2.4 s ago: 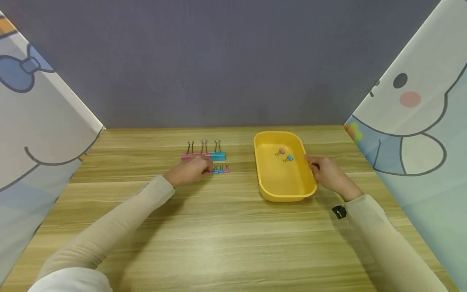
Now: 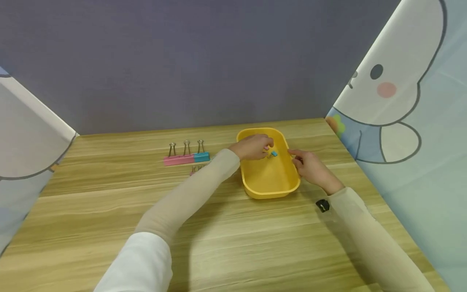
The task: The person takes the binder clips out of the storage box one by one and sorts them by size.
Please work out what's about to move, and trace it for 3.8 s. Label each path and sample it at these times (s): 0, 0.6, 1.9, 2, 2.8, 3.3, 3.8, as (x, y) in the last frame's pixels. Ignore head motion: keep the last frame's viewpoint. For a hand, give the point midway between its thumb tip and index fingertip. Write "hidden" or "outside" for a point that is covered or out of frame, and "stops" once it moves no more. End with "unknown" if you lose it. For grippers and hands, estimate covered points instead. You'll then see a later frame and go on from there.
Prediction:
left hand: (270, 151) (268, 155) (262, 154) (261, 155) (260, 153) (261, 150) (249, 145)

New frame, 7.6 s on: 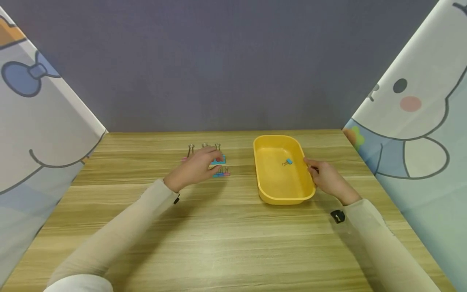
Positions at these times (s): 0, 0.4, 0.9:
left hand: (220, 167) (232, 162) (249, 156)

